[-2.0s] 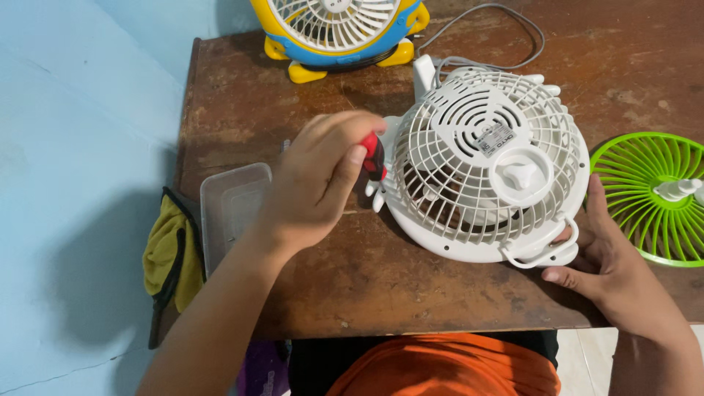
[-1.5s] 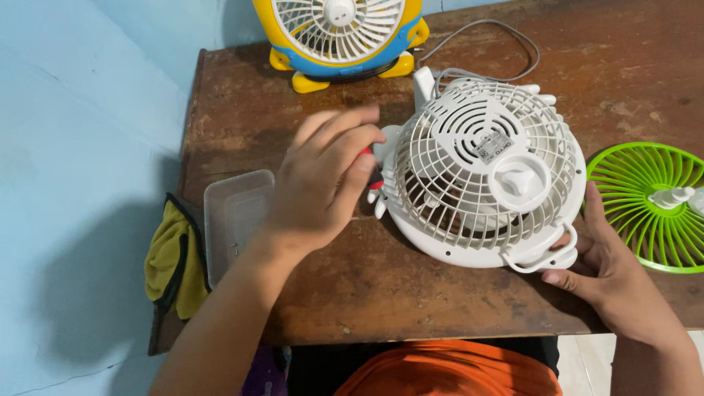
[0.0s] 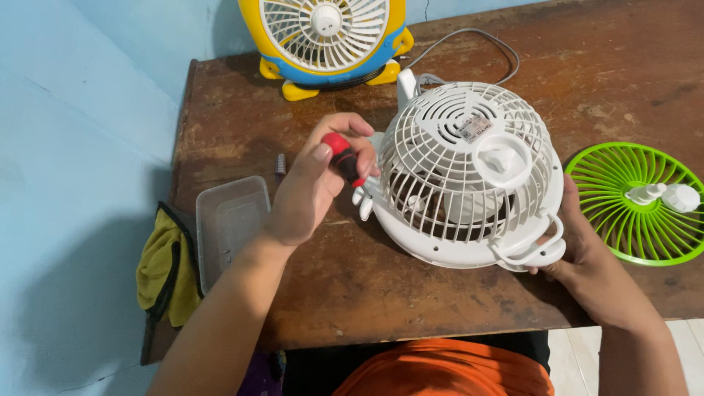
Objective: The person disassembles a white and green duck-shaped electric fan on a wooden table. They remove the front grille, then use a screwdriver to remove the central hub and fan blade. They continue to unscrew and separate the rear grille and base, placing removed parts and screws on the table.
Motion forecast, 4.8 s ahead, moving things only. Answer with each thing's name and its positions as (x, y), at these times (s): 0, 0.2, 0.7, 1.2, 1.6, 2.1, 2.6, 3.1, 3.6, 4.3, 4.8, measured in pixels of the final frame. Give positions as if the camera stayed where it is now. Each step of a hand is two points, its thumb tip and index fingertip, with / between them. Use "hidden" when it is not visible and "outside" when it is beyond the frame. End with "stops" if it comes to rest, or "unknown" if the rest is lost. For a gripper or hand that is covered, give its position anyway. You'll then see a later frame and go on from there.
red and black screwdriver: (348, 166) (355, 162) (307, 153) (425, 280) (431, 263) (407, 234) (402, 206) (465, 234) (340, 156) (362, 114) (379, 125)
white fan body with domed rear grille: (466, 176) (468, 177) (466, 175) (459, 171) (455, 164) (448, 142) (459, 127) (474, 135) (503, 168) (512, 179) (516, 179)
white spoked duck-shaped front frame: hidden hidden hidden hidden (467, 223) (448, 205) (448, 196) (484, 190) (501, 220) hidden hidden
left hand: (323, 145)/(360, 141) (350, 155)/(363, 135) (336, 150)/(316, 125) (461, 281)/(464, 253) (450, 253)/(453, 233) (426, 223)/(435, 201) (438, 203)/(442, 178) (481, 229)/(486, 201) (341, 130)/(353, 105) (368, 92)/(367, 71) (392, 111)/(385, 67)
right hand: (531, 254)/(566, 177) (529, 253)/(565, 178) (529, 249)/(565, 175) (520, 239)/(559, 172) (514, 235)/(560, 165) (503, 223)/(537, 175) (469, 236)/(468, 213) (441, 258)/(446, 239) (472, 278)/(497, 216) (510, 271)/(508, 252) (514, 268)/(512, 257)

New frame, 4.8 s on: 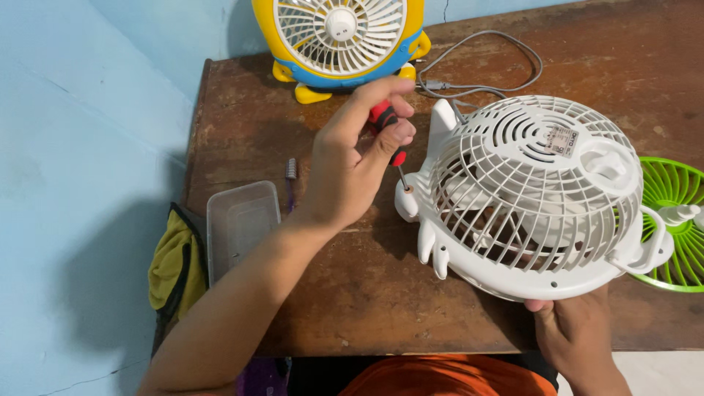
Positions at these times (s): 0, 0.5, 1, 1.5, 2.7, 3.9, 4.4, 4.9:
red and black screwdriver: (392, 140) (395, 162) (385, 172) (383, 165) (421, 246) (388, 250) (385, 281) (348, 277)
white fan body with domed rear grille: (535, 196) (543, 195) (539, 192) (542, 193) (522, 201) (494, 193) (472, 176) (459, 183)
white spoked duck-shaped front frame: hidden hidden hidden (516, 255) hidden (493, 234) (470, 247) (457, 239)
left hand: (406, 126)/(400, 80) (396, 158)/(418, 124) (394, 170)/(391, 148) (404, 161)/(407, 126) (451, 246)/(459, 221) (476, 289)/(470, 288) (431, 268)/(435, 248) (391, 256)/(396, 242)
right hand: (529, 289)/(527, 278) (538, 286)/(534, 282) (535, 284)/(536, 276) (535, 283)/(531, 278) (516, 293)/(517, 277) (481, 299)/(484, 278) (456, 314)/(445, 303) (541, 222)/(559, 163)

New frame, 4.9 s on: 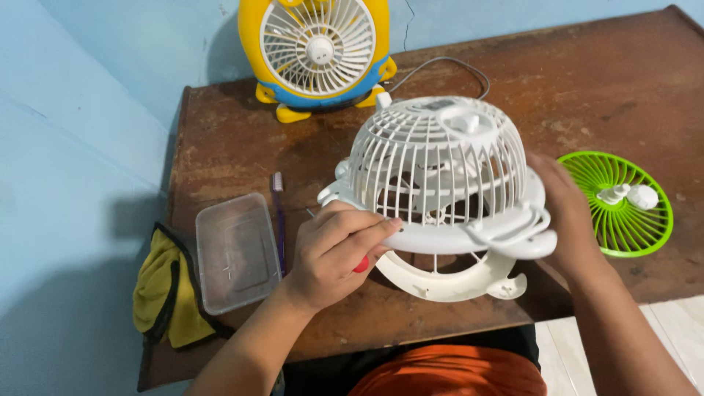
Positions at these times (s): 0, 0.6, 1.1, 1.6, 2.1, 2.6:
red and black screwdriver: (356, 261) (333, 220) (323, 131) (323, 94) (310, 107) (297, 150)
white fan body with domed rear grille: (439, 176) (436, 146) (422, 77) (429, 76) stops
left hand: (391, 241)/(398, 223) (380, 206)/(375, 185) (365, 112)/(356, 95) (354, 73)/(348, 64) (324, 67)/(324, 66) (316, 135)/(302, 145)
right hand: (509, 204)/(518, 153) (511, 153)/(503, 127) (496, 82)/(503, 81) (507, 72)/(514, 46) (523, 79)/(535, 43) (527, 87)/(529, 72)

